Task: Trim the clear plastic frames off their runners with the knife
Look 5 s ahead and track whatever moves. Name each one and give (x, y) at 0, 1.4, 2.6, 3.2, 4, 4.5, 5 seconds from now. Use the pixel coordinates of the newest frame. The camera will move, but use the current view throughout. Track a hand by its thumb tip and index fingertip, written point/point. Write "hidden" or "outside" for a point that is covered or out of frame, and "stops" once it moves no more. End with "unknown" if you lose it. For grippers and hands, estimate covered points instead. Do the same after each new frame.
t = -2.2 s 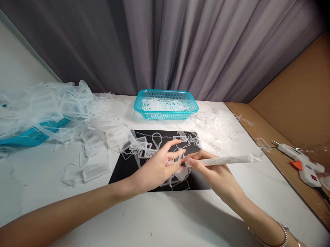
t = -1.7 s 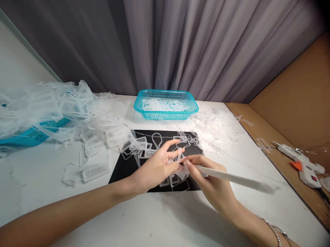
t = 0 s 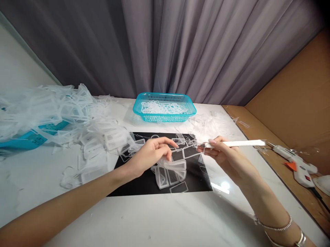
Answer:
knife with long white wrapped handle: (232, 143) (226, 153) (233, 168) (233, 168) (243, 161) (235, 177) (238, 173)
bunch of clear plastic frames on a runner: (171, 172) (178, 179) (177, 181) (174, 179) (180, 179) stops
left hand: (168, 151)/(178, 148) (187, 169)/(190, 177) (182, 165)/(182, 172) (185, 164)/(183, 177) (183, 165)/(188, 178) (184, 168)/(175, 181) (181, 164)/(173, 178)
right hand: (210, 140)/(214, 149) (199, 155)/(205, 163) (196, 167)/(198, 172) (194, 164)/(190, 168) (202, 157)/(207, 168) (194, 170)/(190, 176) (196, 165)/(196, 172)

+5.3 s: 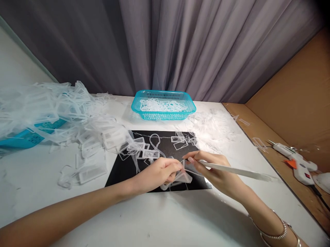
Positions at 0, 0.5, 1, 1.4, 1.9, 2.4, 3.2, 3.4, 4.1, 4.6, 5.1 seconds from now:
knife with long white wrapped handle: (233, 171) (232, 169) (238, 165) (225, 165) (225, 172) (223, 181) (224, 187) (228, 184) (235, 150) (210, 150) (209, 149)
bunch of clear plastic frames on a runner: (177, 177) (175, 176) (175, 177) (175, 176) (175, 176) (175, 176) (174, 178) (173, 179) (170, 183) stops
single thin clear plastic frame: hidden hidden hidden hidden hidden hidden (183, 158) (185, 156) (190, 159) (185, 164) (185, 164)
left hand: (182, 163)/(183, 178) (177, 158)/(182, 168) (175, 158)/(179, 171) (176, 158)/(180, 171) (178, 158)/(170, 172) (180, 161)/(177, 171) (179, 164)/(173, 172) (178, 169)/(173, 176) (177, 175)/(179, 176) (183, 165)/(180, 173) (182, 162)/(182, 172)
right hand: (194, 162)/(191, 167) (195, 161)/(193, 166) (197, 156)/(199, 164) (190, 163)/(192, 173) (189, 164)/(184, 169) (188, 164)/(184, 169) (191, 165)/(188, 176) (194, 162)/(193, 172) (204, 156)/(208, 163) (196, 150)/(197, 155) (197, 147)/(198, 151)

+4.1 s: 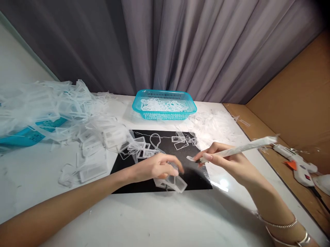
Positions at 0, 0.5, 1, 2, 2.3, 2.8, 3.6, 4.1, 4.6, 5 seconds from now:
knife with long white wrapped handle: (236, 150) (211, 150) (211, 149) (202, 88) (243, 194) (195, 231) (215, 151) (205, 158) (202, 159) (205, 156)
bunch of clear plastic frames on a runner: (171, 183) (171, 184) (172, 183) (153, 176) (158, 172) (162, 164) (166, 170) (163, 174) (166, 174) (169, 173)
single thin clear plastic frame: (191, 159) (186, 164) (186, 164) hidden hidden hidden hidden hidden hidden hidden
left hand: (178, 175)/(180, 176) (184, 165)/(180, 172) (183, 162)/(183, 172) (154, 144)/(166, 132) (169, 134)/(182, 125) (175, 118)/(185, 115) (163, 164)/(170, 151) (165, 171)/(173, 151) (167, 167)/(173, 149) (168, 169)/(175, 151)
right hand: (205, 156)/(209, 163) (197, 150)/(198, 155) (199, 147)/(199, 151) (177, 95)/(182, 101) (178, 177)/(182, 190) (174, 187)/(168, 194) (191, 154)/(195, 164) (177, 164)/(185, 172) (175, 162)/(180, 170) (178, 158)/(182, 166)

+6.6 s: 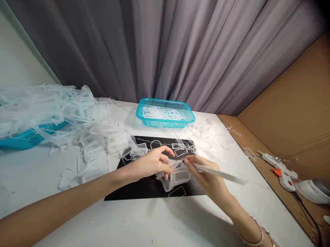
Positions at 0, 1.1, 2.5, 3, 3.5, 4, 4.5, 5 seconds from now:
knife with long white wrapped handle: (216, 173) (217, 175) (233, 157) (219, 161) (217, 161) (216, 172) (219, 192) (225, 161)
bunch of clear plastic frames on a runner: (174, 174) (174, 178) (171, 169) (171, 175) (173, 175) (171, 186) (170, 182) (165, 173)
left hand: (175, 170)/(176, 158) (176, 167)/(173, 172) (174, 159)/(170, 165) (176, 166)/(174, 172) (176, 172)/(172, 179) (176, 173)/(174, 179) (175, 166)/(175, 180) (174, 157)/(174, 167)
right hand: (188, 162)/(186, 168) (185, 168)/(184, 174) (203, 151)/(204, 159) (191, 160)/(192, 167) (190, 161)/(187, 166) (187, 168)/(183, 173) (189, 168)/(184, 178) (201, 153)/(203, 161)

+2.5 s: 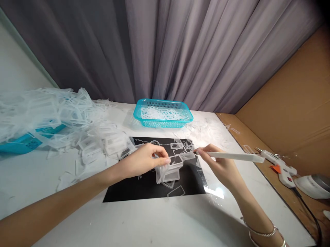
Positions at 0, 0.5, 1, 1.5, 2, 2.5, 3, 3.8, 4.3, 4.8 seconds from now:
knife with long white wrapped handle: (230, 156) (216, 160) (214, 160) (213, 171) (216, 191) (222, 160) (199, 170) (202, 166) (212, 170) (213, 179)
bunch of clear plastic frames on a runner: (169, 169) (169, 175) (171, 175) (169, 187) (167, 182) (163, 174) (163, 174) (166, 175) (169, 175) (170, 175)
left hand: (171, 159)/(168, 165) (174, 166)/(171, 173) (174, 173)/(170, 180) (174, 173)/(172, 179) (172, 167)/(173, 180) (171, 157)/(171, 167) (176, 156)/(169, 168) (176, 158)/(174, 168) (175, 169)/(170, 151) (173, 168)/(176, 151)
right hand: (201, 151)/(202, 158) (189, 159)/(189, 167) (188, 161)/(185, 166) (184, 168)/(181, 173) (186, 168)/(182, 178) (199, 153)/(201, 160) (176, 171)/(182, 180) (178, 165)/(183, 176) (182, 163)/(186, 175) (181, 168)/(177, 171)

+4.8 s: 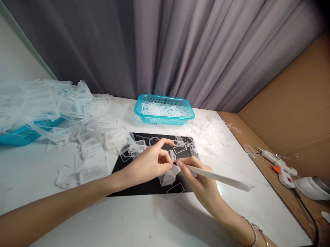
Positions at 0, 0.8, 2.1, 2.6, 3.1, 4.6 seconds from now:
knife with long white wrapped handle: (214, 177) (234, 146) (208, 152) (212, 158) (210, 163) (215, 158)
bunch of clear plastic frames on a runner: (170, 172) (168, 168) (168, 175) (170, 177) (169, 178) (164, 172)
left hand: (173, 164)/(176, 148) (155, 158)/(161, 162) (181, 169)/(181, 171) (179, 159)/(180, 171) (178, 155)/(177, 176) (176, 164)/(181, 154)
right hand: (181, 165)/(177, 168) (208, 142)/(207, 150) (194, 150)/(198, 157) (189, 158)/(193, 166) (184, 164)/(185, 172) (190, 155)/(196, 165)

